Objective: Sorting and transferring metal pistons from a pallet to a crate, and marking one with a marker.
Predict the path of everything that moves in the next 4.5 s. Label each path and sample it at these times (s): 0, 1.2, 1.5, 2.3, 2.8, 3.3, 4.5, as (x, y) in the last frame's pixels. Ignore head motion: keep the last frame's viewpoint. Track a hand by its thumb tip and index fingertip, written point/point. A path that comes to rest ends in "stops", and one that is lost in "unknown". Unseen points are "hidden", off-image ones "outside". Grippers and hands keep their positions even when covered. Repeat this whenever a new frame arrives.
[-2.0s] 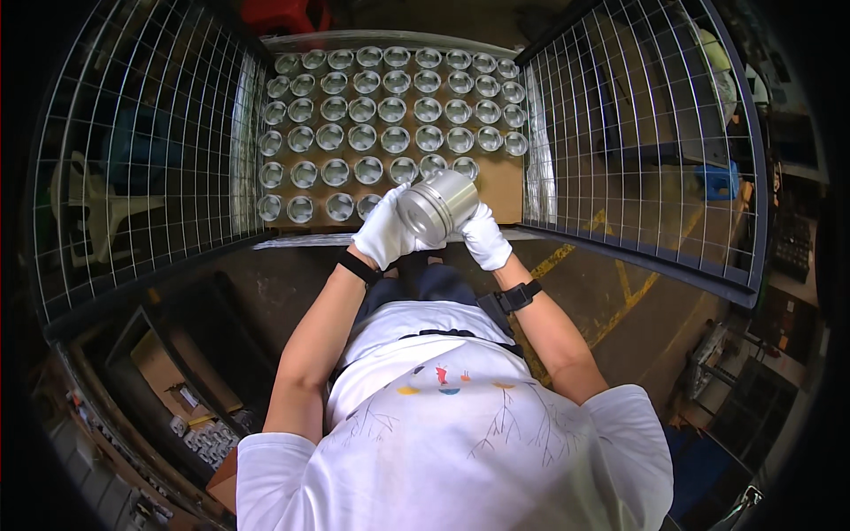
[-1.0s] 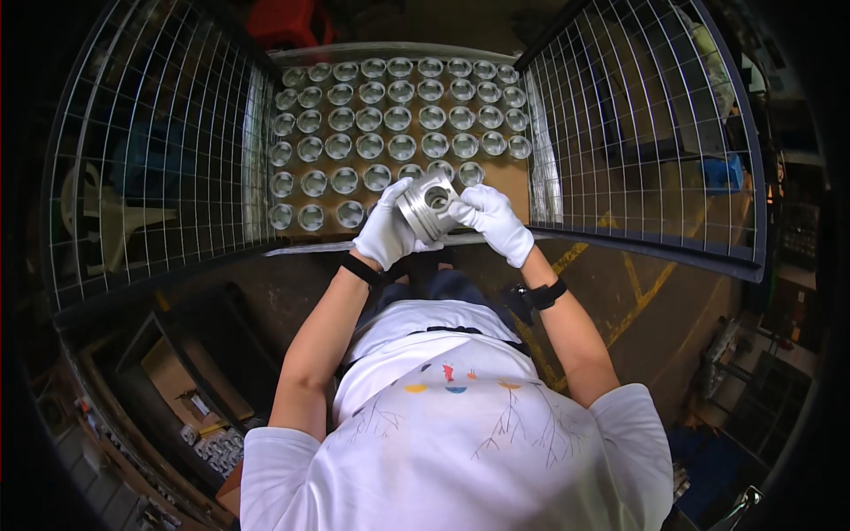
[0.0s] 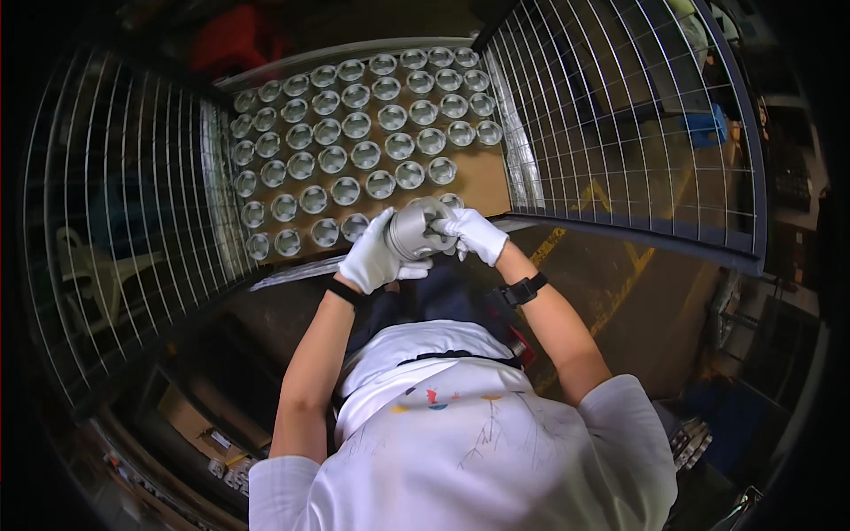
silver metal piston: (420, 230) (493, 191) stops
silver metal piston: (489, 133) (490, 138) (491, 153) (460, 195) (433, 215) (419, 201) (412, 206)
left hand: (389, 209)/(422, 221) (405, 251)/(411, 257) (396, 257)/(402, 262) (411, 205)/(428, 217) (410, 193)/(444, 199) (388, 197)/(436, 197) (381, 197)/(418, 194)
right hand: (439, 223)/(435, 227) (493, 148)/(491, 143) (494, 149)/(490, 150) (475, 181)/(457, 177) (462, 174)/(445, 176) (424, 172)/(403, 178) (434, 177)/(415, 180)

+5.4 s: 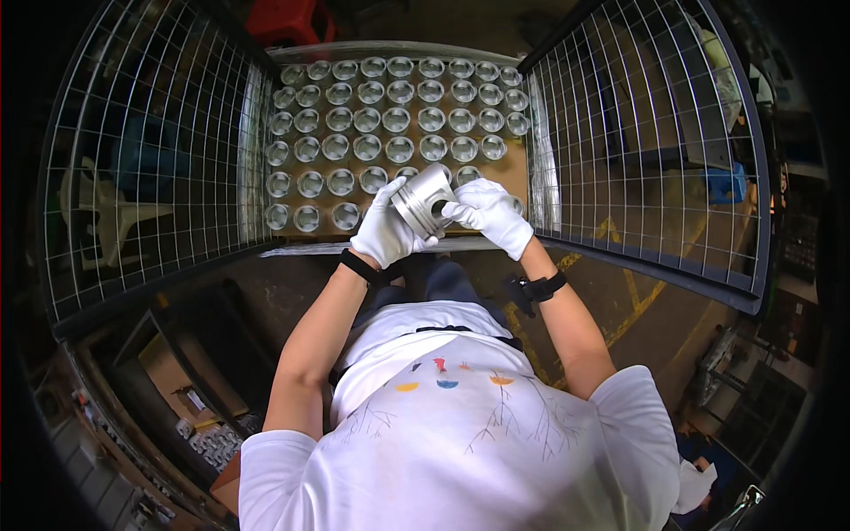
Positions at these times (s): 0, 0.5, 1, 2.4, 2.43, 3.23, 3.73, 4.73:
silver metal piston: (426, 202) (450, 213) (463, 198) (380, 204) (372, 203) (261, 247) (280, 239) (516, 183)
left hand: (398, 179)/(430, 183) (424, 192)/(436, 192) (439, 176)/(469, 191) (358, 192)/(392, 185) (351, 194)/(384, 186) (254, 251)/(278, 227) (268, 239)/(296, 220) (420, 249)/(427, 258)
right hand: (449, 214)/(457, 204) (457, 171)/(444, 181) (483, 199)/(474, 203) (408, 184)/(409, 179) (410, 185)/(411, 180) (439, 201)/(453, 199) (427, 209)/(437, 206) (524, 192)/(523, 193)

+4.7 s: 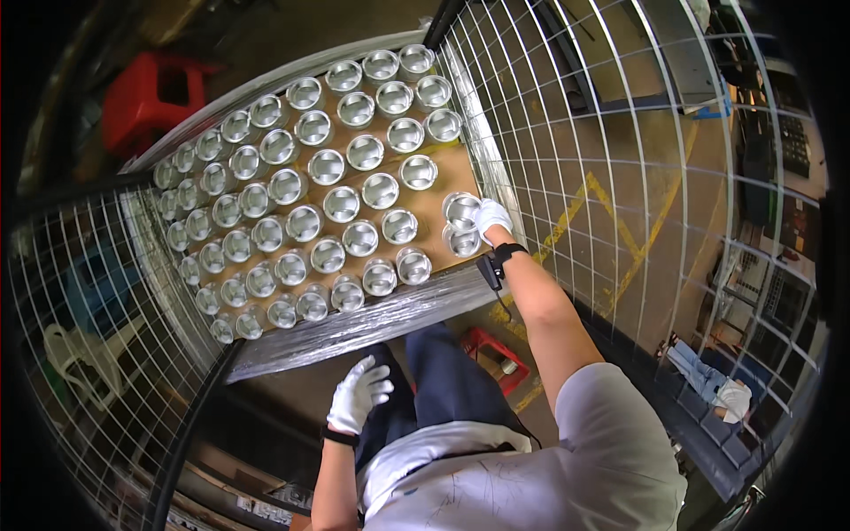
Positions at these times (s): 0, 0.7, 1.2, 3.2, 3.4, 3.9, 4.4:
silver metal piston: (462, 210) hidden hidden (429, 294) stops
silver metal piston: (418, 171) (417, 170) (422, 199) (339, 399) (334, 405) (327, 409) (348, 400)
left hand: (359, 366)/(374, 360) (377, 359)/(389, 357) (361, 367)/(375, 361) (302, 386)/(321, 354) (310, 393)/(318, 361) (291, 375)/(322, 355) (311, 372)/(337, 354)
right hand: (476, 210)/(477, 207) (433, 185)/(433, 180) (430, 204)/(435, 199) (370, 382)/(352, 360) (361, 388)/(346, 363) (356, 390)/(356, 376) (340, 343)/(345, 347)

